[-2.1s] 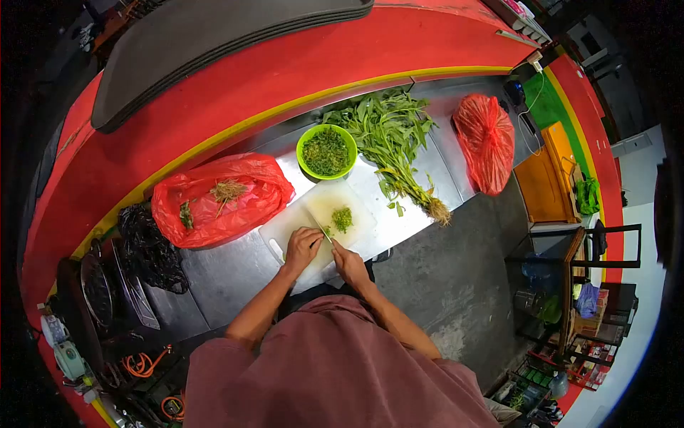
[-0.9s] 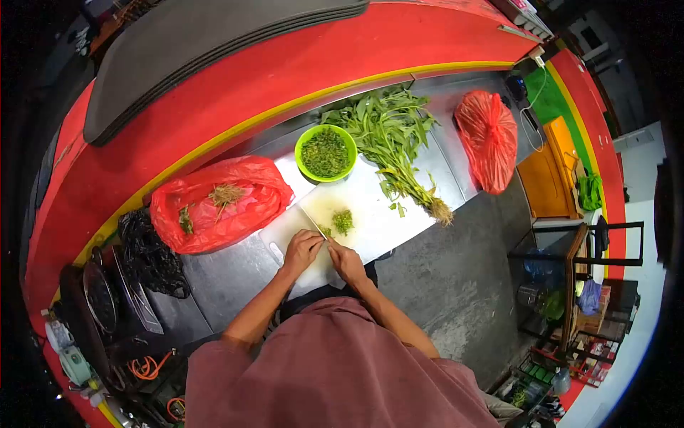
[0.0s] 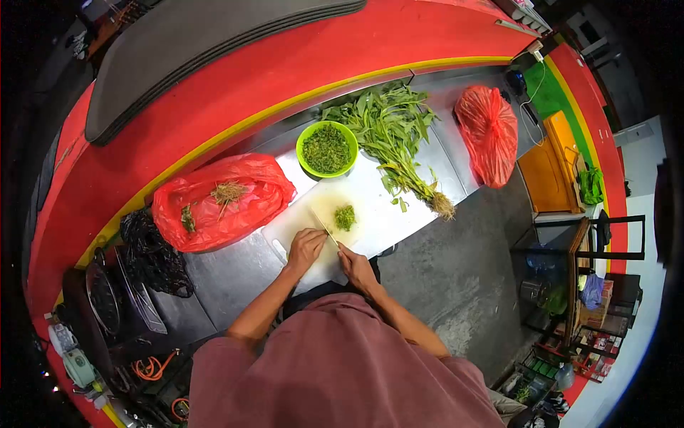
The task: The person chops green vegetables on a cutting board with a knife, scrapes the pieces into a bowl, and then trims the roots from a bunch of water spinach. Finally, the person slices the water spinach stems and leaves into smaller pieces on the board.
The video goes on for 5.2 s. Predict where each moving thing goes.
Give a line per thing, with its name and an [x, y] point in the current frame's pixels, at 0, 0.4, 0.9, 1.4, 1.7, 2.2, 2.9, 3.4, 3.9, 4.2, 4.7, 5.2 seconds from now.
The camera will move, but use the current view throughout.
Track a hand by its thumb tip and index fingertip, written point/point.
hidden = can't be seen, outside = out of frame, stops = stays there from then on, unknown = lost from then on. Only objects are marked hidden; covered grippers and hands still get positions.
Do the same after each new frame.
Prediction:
small bunch of green stalks: hidden hidden [326, 231] [325, 230] [326, 231] [327, 232] [328, 234] [328, 233] [327, 233] [328, 233] [325, 234] [317, 242]
left hand: [323, 237]/[325, 233] [323, 238]/[325, 235] [323, 238]/[325, 234] [325, 239]/[327, 234] [325, 237]/[328, 232] [324, 238]/[328, 232] [325, 238]/[327, 233] [324, 238]/[327, 234] [320, 246]/[327, 237] [324, 248]/[326, 235] [321, 241]/[321, 232] [334, 248]/[321, 234]
right hand: [339, 251]/[337, 242] [339, 245]/[336, 237] [331, 240]/[329, 228] [333, 242]/[331, 231] [348, 240]/[348, 228] [344, 252]/[341, 238] [343, 247]/[339, 241] [338, 247]/[336, 239] [333, 241]/[330, 230] [337, 245]/[334, 234] [335, 243]/[334, 234] [341, 241]/[337, 232]

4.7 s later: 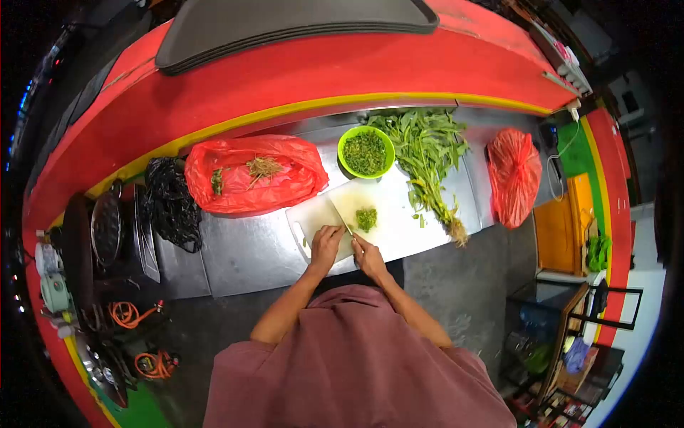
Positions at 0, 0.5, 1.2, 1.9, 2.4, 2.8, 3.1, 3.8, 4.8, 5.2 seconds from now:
small bunch of green stalks: [345, 228] [336, 234] [334, 237] [335, 235] [336, 235] [336, 237] [336, 236] [344, 232] stops
left hand: [340, 234]/[342, 226] [350, 244]/[341, 228] [347, 247]/[341, 230] [348, 246]/[341, 229] [349, 247]/[341, 229] [349, 245]/[342, 228] [350, 246]/[342, 229] [340, 241]/[343, 229] stops
right hand: [353, 239]/[353, 230] [358, 238]/[356, 230] [363, 254]/[361, 246] [365, 253]/[361, 245] [363, 244]/[359, 237] [365, 249]/[362, 242] [364, 248]/[360, 241] [364, 249]/[359, 241] stops

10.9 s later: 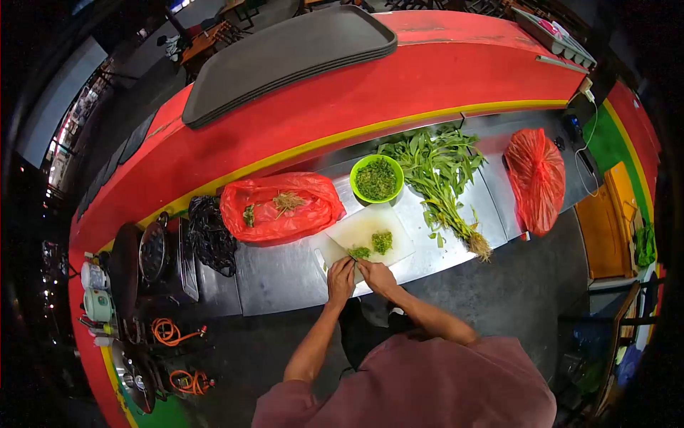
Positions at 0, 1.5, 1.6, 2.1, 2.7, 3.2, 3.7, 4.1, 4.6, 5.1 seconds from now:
left hand: [353, 265]/[353, 258] [350, 270]/[352, 260] [349, 271]/[352, 260] [351, 273]/[351, 260] [350, 274]/[351, 262] stops

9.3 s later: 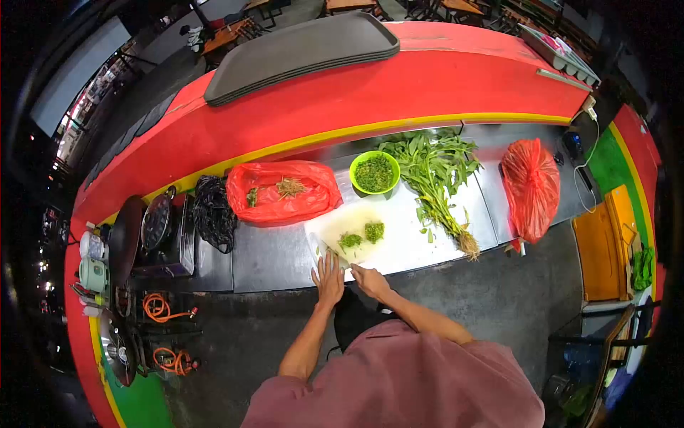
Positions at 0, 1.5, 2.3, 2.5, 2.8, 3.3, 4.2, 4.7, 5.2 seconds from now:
kitchen knife: [337, 255] [392, 229] [376, 232] [382, 228] [396, 229] [385, 230] [389, 227] [339, 211] [339, 206]
white cutting board: [354, 234] [354, 234] [354, 234] [354, 234] [354, 236] [354, 237] [354, 251] [336, 217] [332, 207]
pile of chopped greens: [374, 231] [374, 231] [371, 240] [365, 239] [360, 237] [360, 237] [364, 251] [347, 211] [342, 199]
left hand: [342, 267]/[335, 252] [353, 255]/[328, 237] [374, 238]/[366, 217] [371, 240]/[364, 221] [324, 260]/[310, 253] [318, 255]/[312, 259] [322, 258]/[326, 265] [306, 229]/[310, 238] [303, 219]/[308, 224]
right hand: [353, 269]/[352, 262] [397, 240]/[397, 236] [383, 246]/[385, 242] [389, 245]/[392, 240] [402, 247]/[405, 240] [391, 245]/[393, 239] [402, 243]/[398, 239] [364, 228]/[363, 225] [360, 219]/[363, 220]

